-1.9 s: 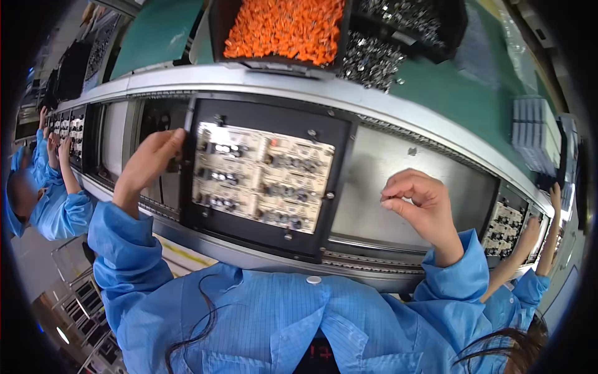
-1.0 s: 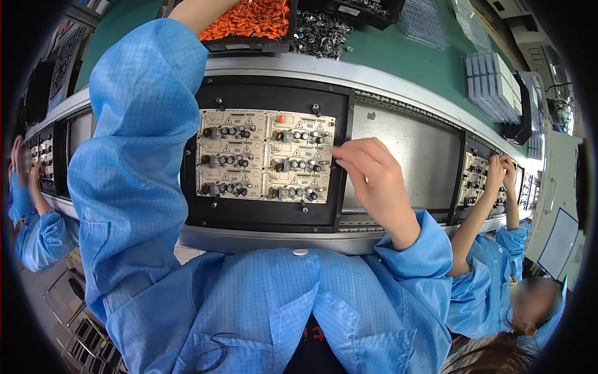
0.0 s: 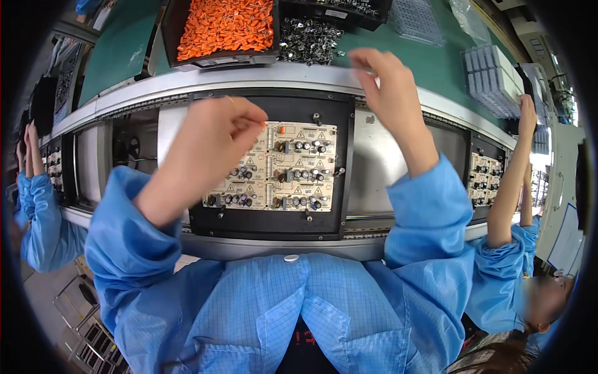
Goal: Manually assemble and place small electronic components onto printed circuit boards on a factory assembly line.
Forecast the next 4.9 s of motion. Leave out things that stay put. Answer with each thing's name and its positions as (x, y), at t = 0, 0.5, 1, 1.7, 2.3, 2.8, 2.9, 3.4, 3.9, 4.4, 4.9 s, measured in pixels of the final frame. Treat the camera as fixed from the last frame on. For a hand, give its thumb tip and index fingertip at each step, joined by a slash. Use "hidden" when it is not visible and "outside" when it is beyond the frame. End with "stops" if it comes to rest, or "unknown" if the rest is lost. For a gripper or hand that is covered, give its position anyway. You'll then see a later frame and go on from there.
small orange capacitor: (264, 123) (283, 162) (278, 158) stops
small orange capacitor: hidden hidden hidden hidden hidden (298, 194) (297, 193) (288, 190) (278, 186) stops
small metal terminal: hidden hidden (380, 138) (341, 190) (343, 188) hidden hidden hidden hidden hidden hidden
small metal terminal: hidden hidden hidden hidden hidden (321, 56) (320, 56) (324, 51) (294, 133) (264, 123) hidden
left hand: (258, 128)/(261, 120) (277, 169)/(280, 159) (278, 144)/(268, 145) outside (245, 116)/(247, 105) (289, 202)/(295, 192) (289, 200)/(295, 190) (270, 198)/(274, 189) (192, 3)/(185, 5) outside (194, 1)/(190, 1)
right hand: (357, 70)/(352, 55) (356, 61)/(354, 49) (387, 134)/(383, 122) (346, 195)/(347, 184) (355, 188)/(356, 177) (324, 60)/(325, 48) (322, 60)/(323, 49) (332, 51)/(329, 49) (304, 138)/(296, 123) (276, 129)/(257, 111) (281, 117)/(267, 102)

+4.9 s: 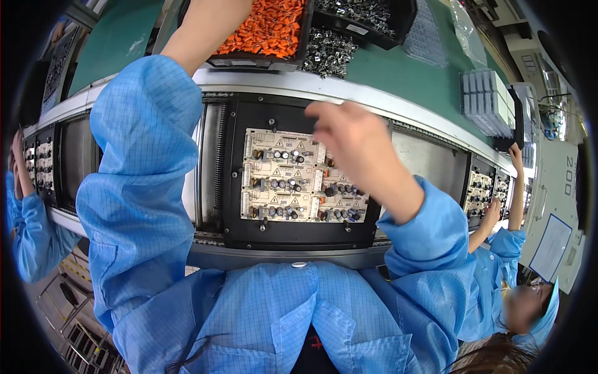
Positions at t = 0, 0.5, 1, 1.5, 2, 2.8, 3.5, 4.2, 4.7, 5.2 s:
small orange capacitor: hidden hidden (259, 132) (265, 135) (276, 135) stops
small orange capacitor: hidden hidden hidden hidden hidden hidden (272, 149) (265, 164) (275, 166) (275, 166)
small metal terminal: hidden (336, 62) (343, 70) (366, 139) (337, 180) (311, 166) hidden hidden hidden hidden
small metal terminal: hidden hidden hidden hidden hidden hidden (331, 64) (340, 65) (326, 195) (315, 193)
left hand: outside (240, 2)/outside (247, 135)/(245, 126) (248, 143)/(250, 134) (259, 87)/(253, 80) (230, 0)/outside (256, 158)/(259, 146) (252, 173)/(256, 165) (235, 39)/(234, 27) (223, 7)/(216, 9)
right hand: (326, 132)/(315, 115) (340, 68)/(340, 53) (352, 73)/(347, 62) (377, 148)/(371, 137) (350, 184)/(344, 176) (322, 176)/(315, 160) (338, 65)/(335, 56) (348, 69)/(344, 62) (339, 204)/(333, 192) (329, 204)/(322, 192)

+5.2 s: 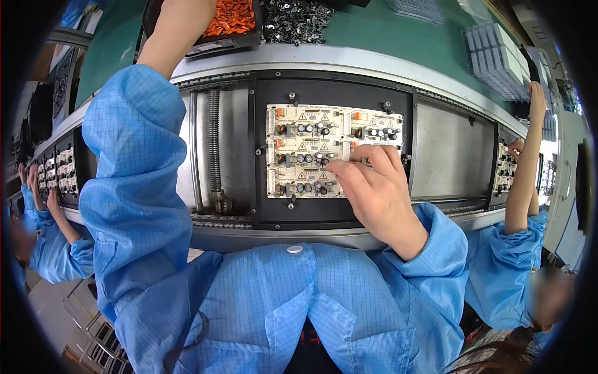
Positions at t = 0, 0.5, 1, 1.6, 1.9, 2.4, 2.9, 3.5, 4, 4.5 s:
black pallet with circuit boards: (338, 152) (338, 152) (338, 152) (338, 152) (338, 152) (338, 152) (338, 152) (368, 167) (409, 168) (424, 171)
black pallet with circuit boards: hidden hidden hidden (68, 168) (68, 168) (68, 168) (68, 168) (68, 168) (70, 168) (79, 162)
small orange capacitor: hidden hidden hidden (249, 188) (257, 177) (264, 175) (265, 173) hidden hidden hidden
left hand: outside/(202, 1) outside (220, 123)/(227, 95) (243, 191)/(249, 181) (254, 185)/(254, 173) (262, 184)/(261, 174) (217, 167)/(223, 153) (235, 152)/(235, 125) (104, 180)/(104, 185) (118, 194)/(120, 198)
right hand: (345, 178)/(335, 165) (347, 179)/(337, 164) (358, 163)/(361, 147) (358, 179)/(359, 165) (363, 178)/(366, 163) (356, 185)/(359, 170) (356, 178)/(360, 160) (320, 209)/(325, 200) (364, 171)/(374, 168) (363, 164)/(368, 162)

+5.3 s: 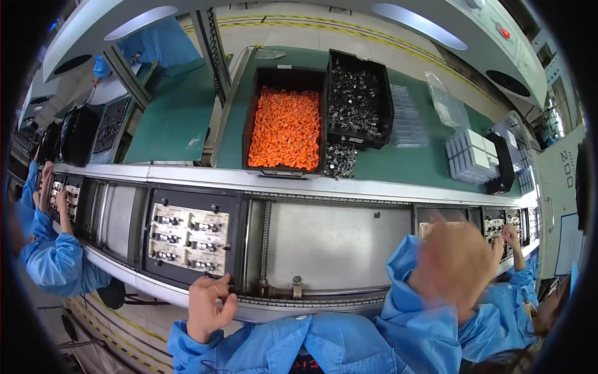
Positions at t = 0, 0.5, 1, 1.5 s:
black pallet with circuit boards: (189, 238) (217, 239) (230, 239) (229, 243)
left hand: (231, 297)/(228, 295) (275, 313)/(271, 314) (293, 325)/(297, 319) (245, 112)/(251, 104)
right hand: (430, 269)/(436, 277) (360, 173)/(359, 163) (358, 157)/(353, 153) (327, 191)/(320, 188)

